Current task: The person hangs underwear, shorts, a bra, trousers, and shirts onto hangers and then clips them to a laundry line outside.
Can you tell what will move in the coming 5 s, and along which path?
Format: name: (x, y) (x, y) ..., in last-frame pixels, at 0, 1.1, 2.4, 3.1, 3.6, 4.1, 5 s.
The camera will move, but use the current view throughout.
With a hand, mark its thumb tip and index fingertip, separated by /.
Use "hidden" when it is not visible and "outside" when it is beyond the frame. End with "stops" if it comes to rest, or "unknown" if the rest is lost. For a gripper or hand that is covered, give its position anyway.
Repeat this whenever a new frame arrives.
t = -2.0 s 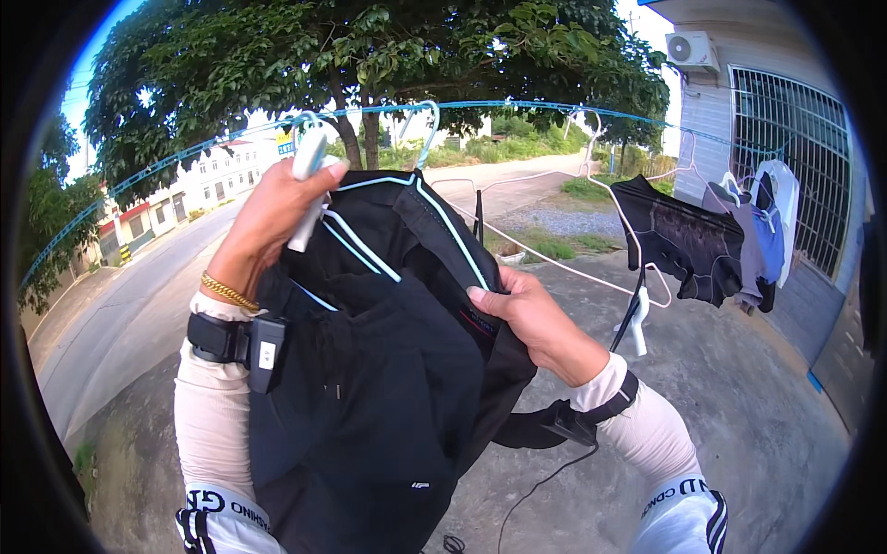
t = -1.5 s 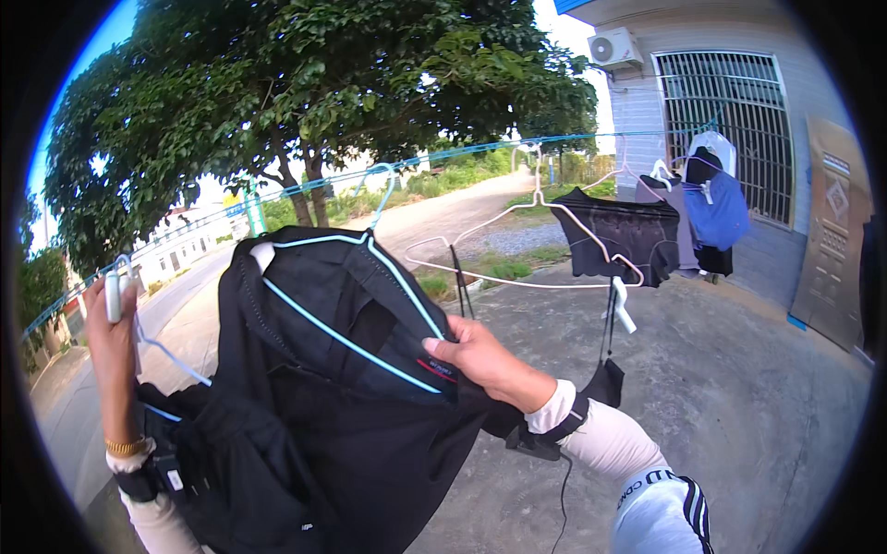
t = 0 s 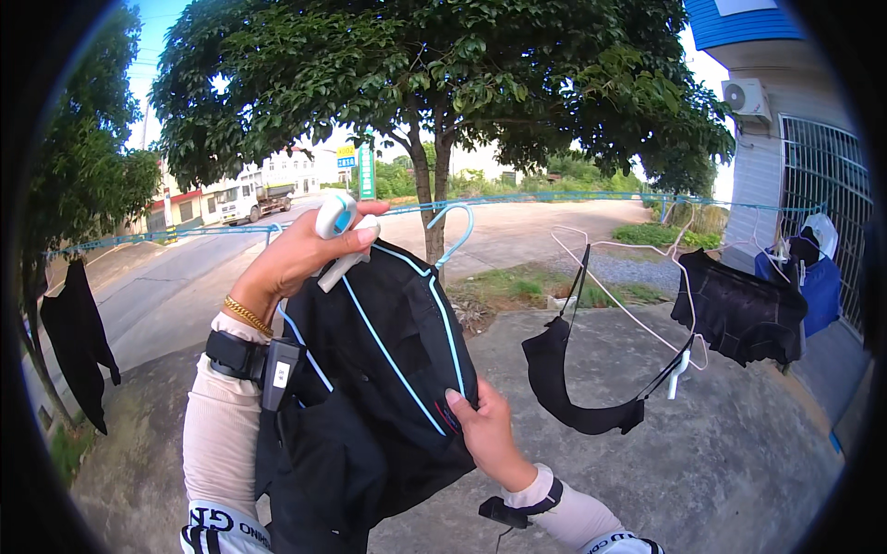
black drawstring joggers on light blue hanger: (308, 464) (308, 464) (308, 464) (320, 442) (289, 438) (247, 414) (219, 405)
black trousers on turquoise hanger: (388, 409) (391, 396) (431, 419) (477, 455) stops
white and blue laundry clip: (334, 216) (351, 217) (165, 208) (194, 202) (153, 250) (176, 263) (183, 270)
white and yellow laundry clip: (349, 252) (357, 256) (174, 260) (191, 237) (167, 261) (190, 265) (195, 272)
left hand: (379, 233)/(385, 213) (386, 237)/(393, 221) (175, 215)/(179, 216) (187, 236)/(191, 209) (175, 266)/(184, 231) (188, 281)/(198, 241) (193, 288)/(192, 276)
right hand: (449, 393)/(448, 379) (454, 381)/(456, 369) (550, 387)/(557, 353) (318, 405)/(348, 364) (317, 409)/(324, 394) (277, 399)/(282, 384) (241, 384)/(244, 368)

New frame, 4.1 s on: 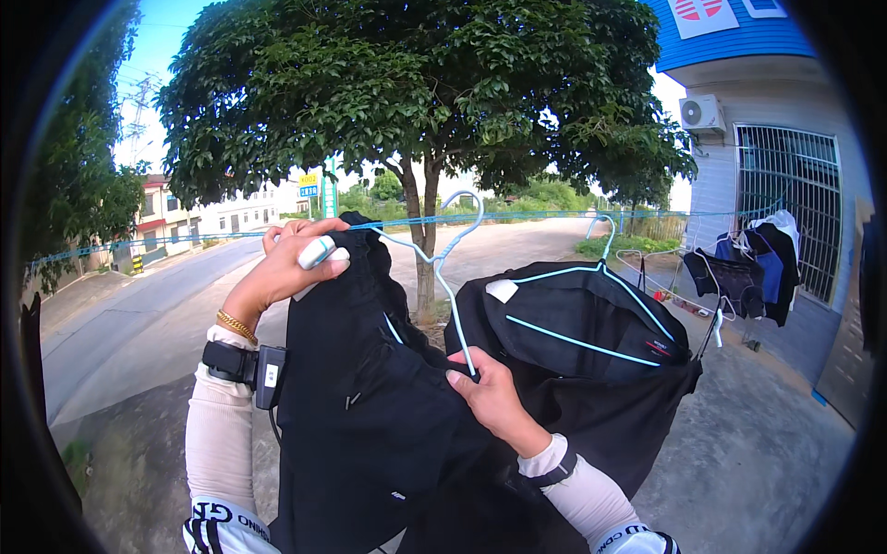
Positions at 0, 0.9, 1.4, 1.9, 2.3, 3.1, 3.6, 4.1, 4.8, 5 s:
black drawstring joggers on light blue hanger: (367, 415) (323, 414) (322, 416) (326, 417) (338, 443) stops
white and blue laundry clip: (316, 252) (325, 260) (333, 268) (336, 277) (338, 284) (331, 387) (418, 487) outside hidden hidden
white and yellow laundry clip: (338, 255) (345, 262) hidden hidden hidden (395, 394) (457, 483) outside hidden hidden
left hand: (344, 270)/(344, 232) (346, 278)/(335, 267) (353, 286)/(344, 272) unknown
right hand: (442, 378)/(444, 364) (380, 378)/(383, 362) (375, 378)/(378, 361) (382, 383)/(384, 367) (399, 390)/(406, 377) (444, 476)/(455, 416) (462, 518)/(458, 485) outside (111, 520)/(112, 518) (74, 452)/(77, 455)

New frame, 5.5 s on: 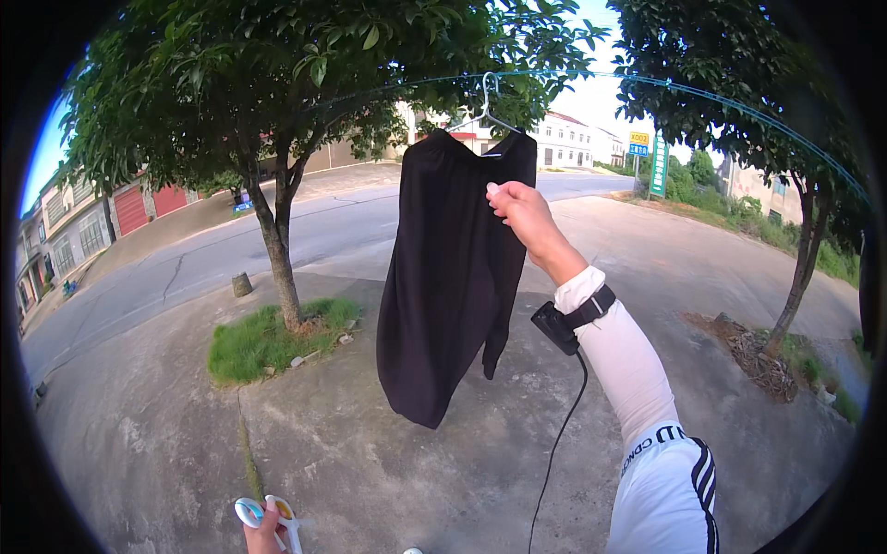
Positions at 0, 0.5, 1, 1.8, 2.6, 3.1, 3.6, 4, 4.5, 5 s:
black elastic-waist trousers on white hanger: (450, 256) (461, 285) (466, 169) (507, 228) hidden hidden hidden hidden hidden hidden
white and blue laundry clip: (251, 512) (273, 438) hidden hidden hidden hidden hidden hidden hidden hidden
white and yellow laundry clip: (284, 522) (295, 437) hidden hidden hidden hidden hidden hidden hidden hidden
left hand: (275, 509)/(286, 512) (284, 436)/(294, 445) (329, 386)/(335, 394) (350, 425)/(355, 416) outside unknown
right hand: (499, 179)/(501, 198) (488, 139)/(489, 141) (537, 124)/(534, 111) (651, 178)/(650, 161) unknown

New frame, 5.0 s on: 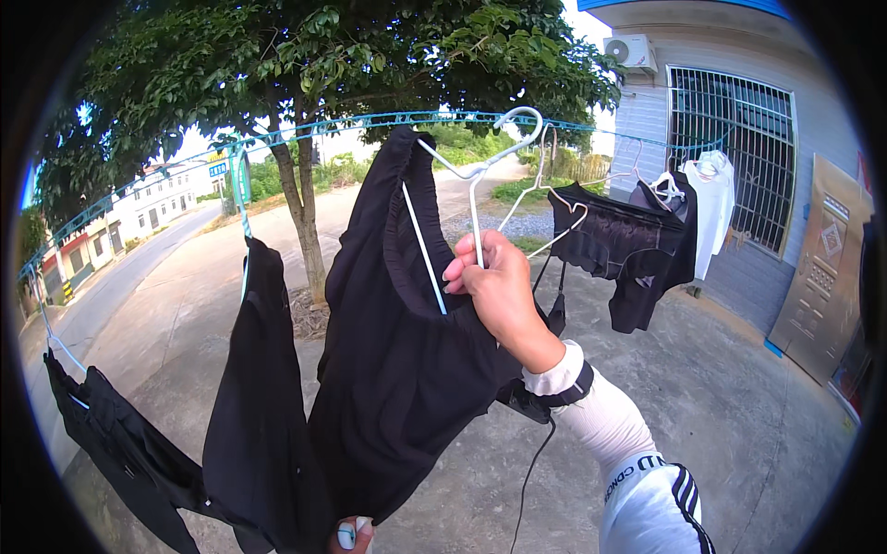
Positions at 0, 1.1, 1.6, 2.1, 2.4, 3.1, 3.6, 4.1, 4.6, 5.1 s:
black elastic-waist trousers on white hanger: (402, 346) (458, 339) (490, 352) stops
black bra on pale pink wire hanger: (547, 277) (547, 277) (547, 277) (489, 289) (502, 265) (541, 251) (565, 227) (566, 232) (566, 245) (591, 201)
white and blue laundry clip: (346, 535) hidden (359, 517) hidden hidden hidden hidden hidden hidden hidden
left hand: (369, 531)/(363, 523) (367, 531)/(362, 535) (381, 517)/(373, 521) (369, 508)/(365, 510) (368, 508)/(364, 510) (365, 508)/(361, 508) (363, 507)/(358, 508) (371, 501)/(365, 505) (374, 503)/(370, 508) (386, 519)/(385, 519)
right hand: (466, 273)/(456, 250) (465, 256)/(465, 247) (532, 320)/(532, 292) (506, 310)/(508, 302) (529, 294)/(521, 297) (556, 245)/(550, 240) (564, 238)/(557, 233) (571, 238)/(566, 233) (568, 266)/(563, 262) (645, 326)/(646, 302)

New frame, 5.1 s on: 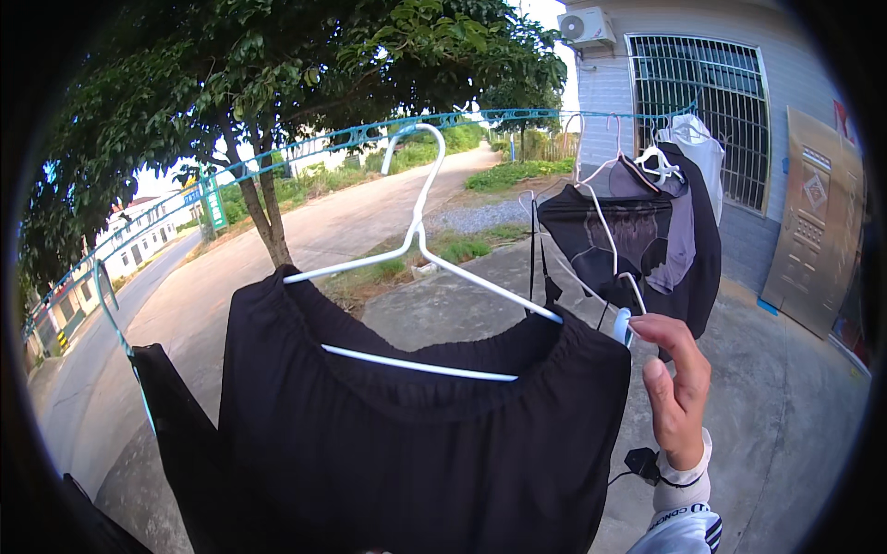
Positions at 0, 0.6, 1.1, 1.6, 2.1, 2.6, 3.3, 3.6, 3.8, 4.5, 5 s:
black elastic-waist trousers on white hanger: (423, 443) (423, 443) (423, 443) (423, 443) (464, 453) (518, 465) (502, 449) (502, 448) (492, 451) (521, 470) (521, 470)
white and blue laundry clip: hidden outside outside (407, 323) (403, 337) (434, 375) (460, 379) (439, 360) (439, 375) (409, 503) (549, 547)
white and yellow laundry clip: hidden outside outside (585, 492) (607, 484) (572, 352) (506, 342) (503, 369) (489, 377) (501, 366) (501, 366)
left hand: outside outside outside (402, 345)/(396, 321) (398, 359)/(392, 327) (429, 376)/(436, 357) (447, 379)/(460, 364) (436, 370)/(447, 357) (443, 367)/(447, 357) (449, 471)/(450, 467) (559, 546)/(567, 534)
right hand: (645, 359)/(645, 327) outside outside/(523, 535) (597, 512)/(595, 488) (616, 505)/(617, 475) (631, 354)/(645, 332) (517, 320)/(526, 299) (500, 349)/(511, 327) (492, 350)/(493, 333) (670, 400)/(690, 323) (601, 474)/(606, 470)

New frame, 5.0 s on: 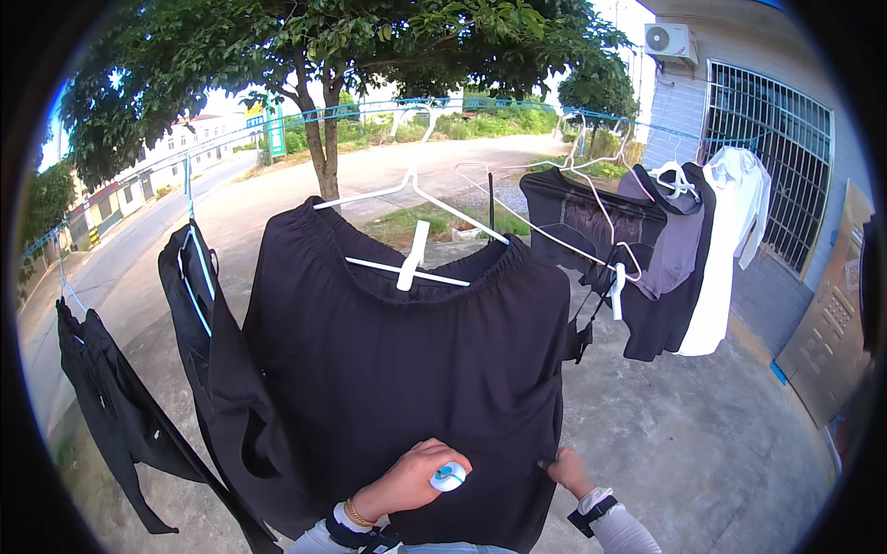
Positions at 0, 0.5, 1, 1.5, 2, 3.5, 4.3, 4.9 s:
black drawstring joggers on light blue hanger: (111, 395) (111, 395) (111, 395) (111, 395) (111, 395) (143, 377) (99, 353) (138, 419)
white and blue laundry clip: (448, 476) (409, 518) outside outside outside (122, 344) (81, 308) (95, 338)
left hand: (458, 481)/(468, 471) (419, 523)/(423, 510) outside outside outside (122, 338)/(118, 327) (82, 306)/(78, 299) (102, 348)/(98, 343)
right hand: (545, 455)/(553, 454) (509, 458)/(503, 446) (527, 538)/(522, 528) outside outside (141, 315)/(132, 297) (93, 245)/(96, 252) (163, 390)/(159, 394)

